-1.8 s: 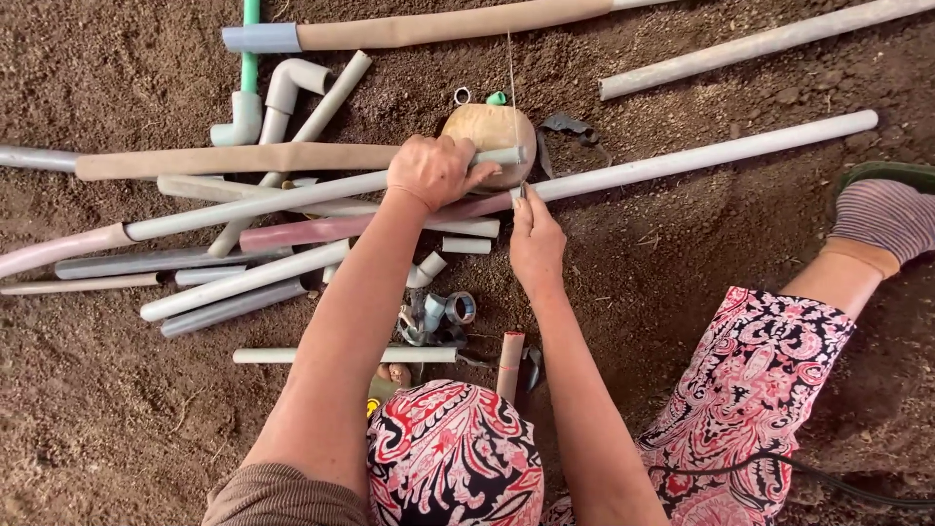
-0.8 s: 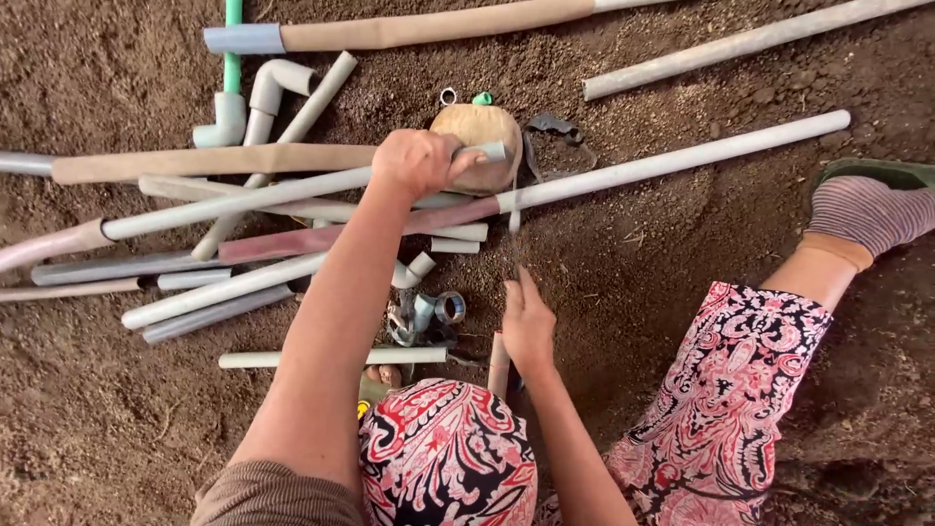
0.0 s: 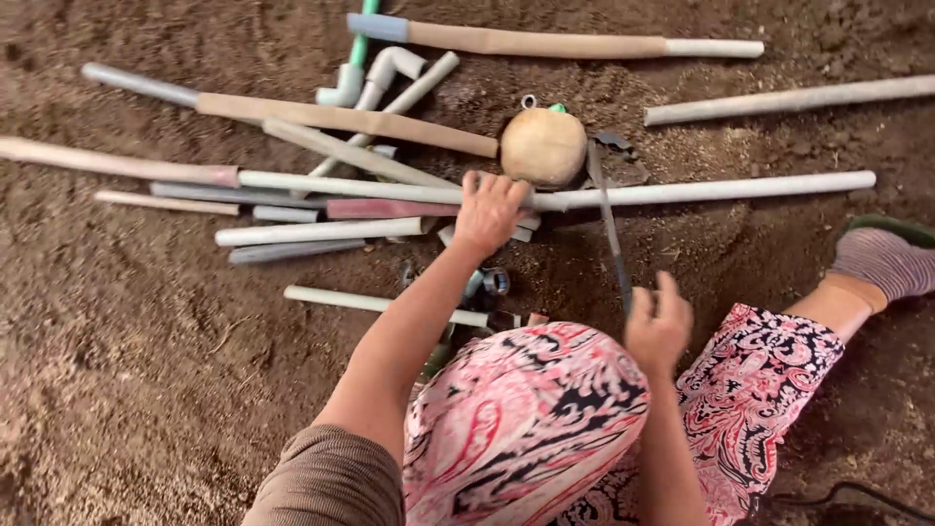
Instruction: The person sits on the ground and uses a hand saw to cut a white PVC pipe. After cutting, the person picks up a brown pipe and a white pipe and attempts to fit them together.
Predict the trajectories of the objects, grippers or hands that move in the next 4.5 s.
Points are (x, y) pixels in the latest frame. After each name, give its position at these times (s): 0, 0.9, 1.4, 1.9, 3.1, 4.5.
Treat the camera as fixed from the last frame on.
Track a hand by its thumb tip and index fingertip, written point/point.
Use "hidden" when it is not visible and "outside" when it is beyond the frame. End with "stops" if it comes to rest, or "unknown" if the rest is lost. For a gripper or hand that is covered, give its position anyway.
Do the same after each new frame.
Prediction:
hand saw with dark handle: (611, 234) outside stops
white pipe with pink hose end: (270, 180) (140, 231) (155, 213) (164, 207) (503, 334) outside
reddish-brown hose: (402, 209) (402, 209) (402, 209) (402, 209) (535, 201) (767, 211)
long white PVC pipe: (709, 190) (709, 190) (709, 190) (706, 202) (797, 195) outside
left hand: (527, 216)/(519, 194) (356, 284)/(356, 268) (343, 247)/(353, 221) (356, 251)/(364, 238) (512, 426)/(489, 359) (521, 288)/(535, 207)

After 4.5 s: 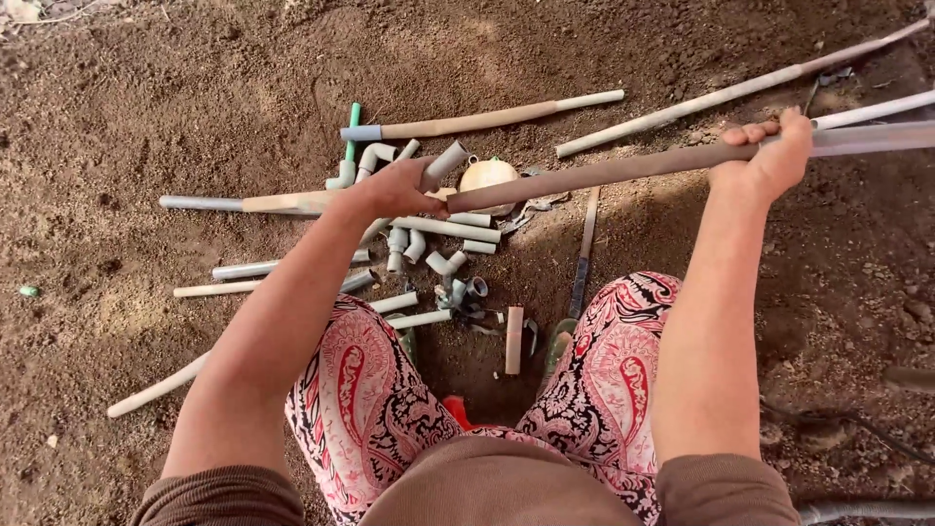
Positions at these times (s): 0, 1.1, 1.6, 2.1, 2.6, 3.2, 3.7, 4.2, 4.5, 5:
white pipe with pink hose end: (183, 377) (204, 357) (277, 262) (306, 263) (319, 255) (322, 256) (224, 356) (261, 321) (177, 409) (527, 186)
reddish-brown hose: (614, 171) (637, 161) (636, 165) (642, 152) (640, 131) (663, 124) (670, 124) (662, 125) (659, 127) (660, 133)
long white PVC pipe: (874, 139) (878, 109) (875, 130) (863, 105) (795, 116) (816, 103) stops
left hand: (446, 216)/(447, 177) (451, 210)/(443, 200) (468, 227)/(465, 195) (506, 224)/(490, 208) (513, 210)/(498, 195) (510, 185)/(504, 186) (515, 178)/(517, 206) (529, 188)/(522, 215) (528, 179)/(523, 210) (530, 199)/(512, 202)
right hand: (783, 113)/(784, 127) (738, 92)/(730, 110) (730, 107)/(722, 119) (673, 104)/(664, 123) (588, 115)/(593, 129) (630, 100)/(623, 116) (648, 97)/(632, 116) (640, 96)/(624, 117) (634, 96)/(621, 115) (648, 101)/(626, 122)

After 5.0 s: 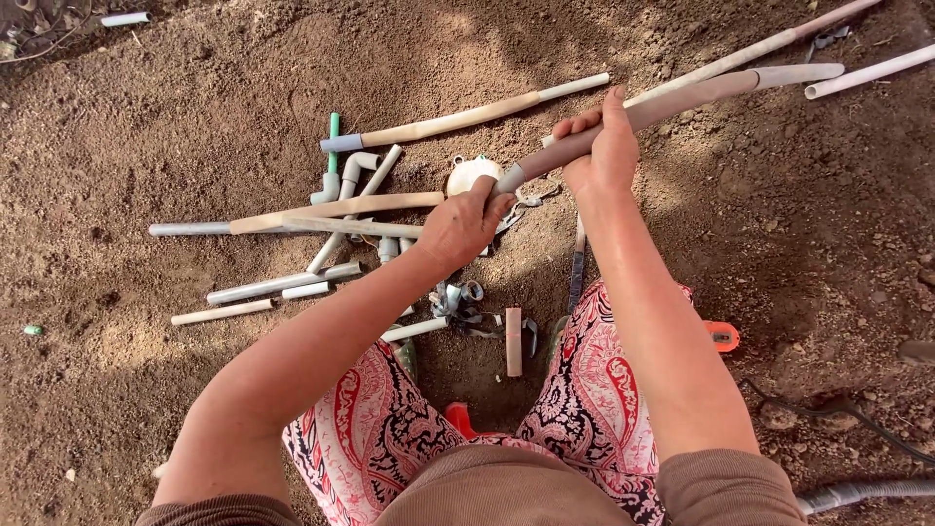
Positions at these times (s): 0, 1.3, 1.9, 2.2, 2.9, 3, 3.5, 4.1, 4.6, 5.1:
white pipe with pink hose end: (504, 183) (159, 439) (162, 431) (260, 319) (287, 309) (289, 316) (280, 309) (165, 447) (170, 442) (147, 473)
reddish-brown hose: (643, 114) (645, 113) (647, 113) (635, 110) (612, 122) (600, 123) (574, 104) (597, 84) stops
long white PVC pipe: (801, 73) (799, 72) (797, 72) (780, 41) (764, 62) (750, 64) (725, 62) (758, 52) stops
left hand: (508, 196)/(491, 201) (514, 211)/(498, 205) (516, 213)/(498, 201) (520, 227)/(501, 195) (512, 210)/(488, 174) (518, 215)/(497, 189) (494, 185)/(479, 165) (473, 186)/(445, 171) (497, 203)/(472, 186) (496, 208)/(467, 193)
right hand: (618, 84)/(597, 108) (616, 84)/(599, 119) (614, 85)/(601, 118) (596, 90)/(584, 118) (581, 98)/(563, 129) (565, 105)/(548, 141) (484, 152)/(485, 142) (527, 112)/(535, 108) (523, 113)/(534, 110) (509, 124)/(525, 113)

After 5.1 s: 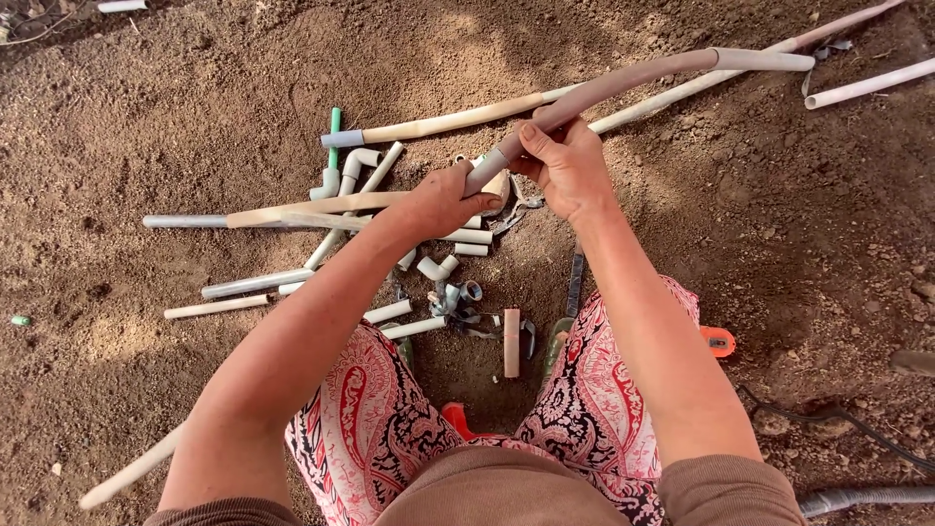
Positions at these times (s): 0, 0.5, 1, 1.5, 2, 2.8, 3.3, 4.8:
white pipe with pink hose end: (146, 463) (218, 367) (184, 430) (273, 336) (267, 338) (281, 305) (282, 298) (147, 197)
reddish-brown hose: (602, 88) (599, 94) (626, 103) (629, 110) (624, 115) (647, 139) (661, 141) (495, 127)
long white PVC pipe: (764, 60) (758, 66) (789, 58) (779, 65) (775, 68) (870, 79) (902, 74) (701, 131)
left hand: (502, 207)/(473, 191) (489, 202)/(461, 183) (520, 204)/(491, 191) (516, 208)/(498, 186) (512, 210)/(496, 187) (507, 219)/(497, 205) (504, 216)/(490, 209) (316, 163)/(316, 164)
right hand: (519, 124)/(534, 113) (508, 139)/(524, 128) (546, 105)/(542, 132) (535, 119)/(542, 139) (529, 122)/(531, 143) (712, 69)/(709, 86) (713, 76)/(702, 104) (744, 119)/(743, 121)

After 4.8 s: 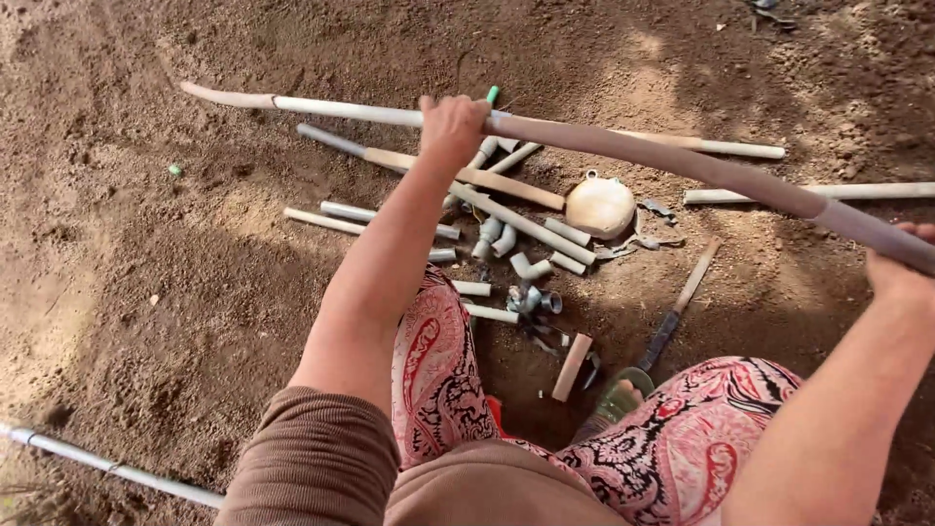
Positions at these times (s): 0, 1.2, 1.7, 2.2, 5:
white pipe with pink hose end: (336, 108) (341, 164) (346, 163) (370, 132) hidden
reddish-brown hose: (657, 155) (487, 211) (489, 220) (554, 120) hidden
long white PVC pipe: (881, 238) (821, 216) (818, 210) (862, 200) (736, 260)
left hand: (478, 130)/(477, 131) (541, 230)/(546, 225) (529, 241)/(534, 229) (597, 132)/(604, 105) unknown
right hand: outside (860, 166)/(860, 177) (842, 155)/(846, 159) (883, 161)/(889, 176) (705, 203)/(704, 188)

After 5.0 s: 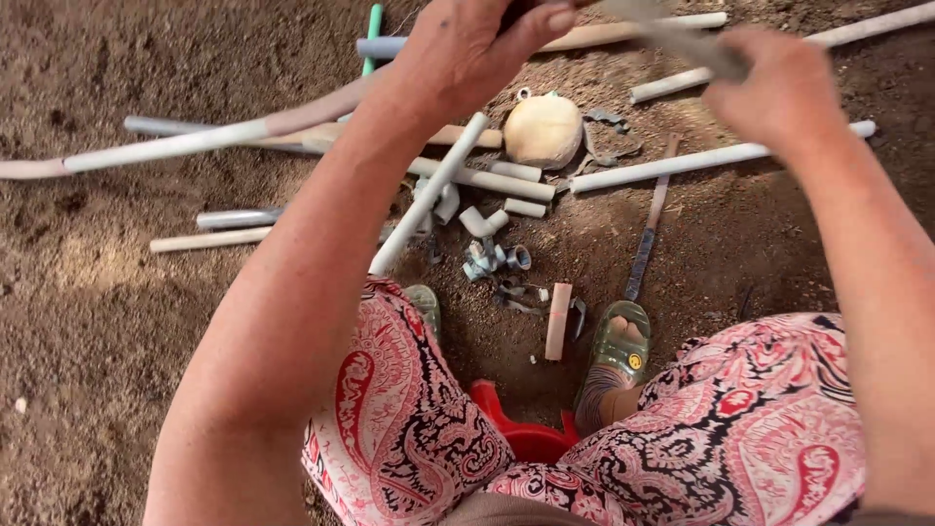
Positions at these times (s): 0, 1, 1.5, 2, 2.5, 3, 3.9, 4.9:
white pipe with pink hose end: hidden (197, 146) (201, 144) (197, 171) (201, 182) (206, 167) (185, 166) (204, 189)
reddish-brown hose: hidden (495, 66) (475, 77) (461, 95) (460, 111) (447, 101) (404, 133) (370, 188)
long dusty gray pipe: (687, 41) outside outside outside outside outside outside (861, 63)
right hand: (717, 102)/(711, 79) outside outside outside (796, 3)/(769, 6) (768, 22)/(753, 20) outside outside

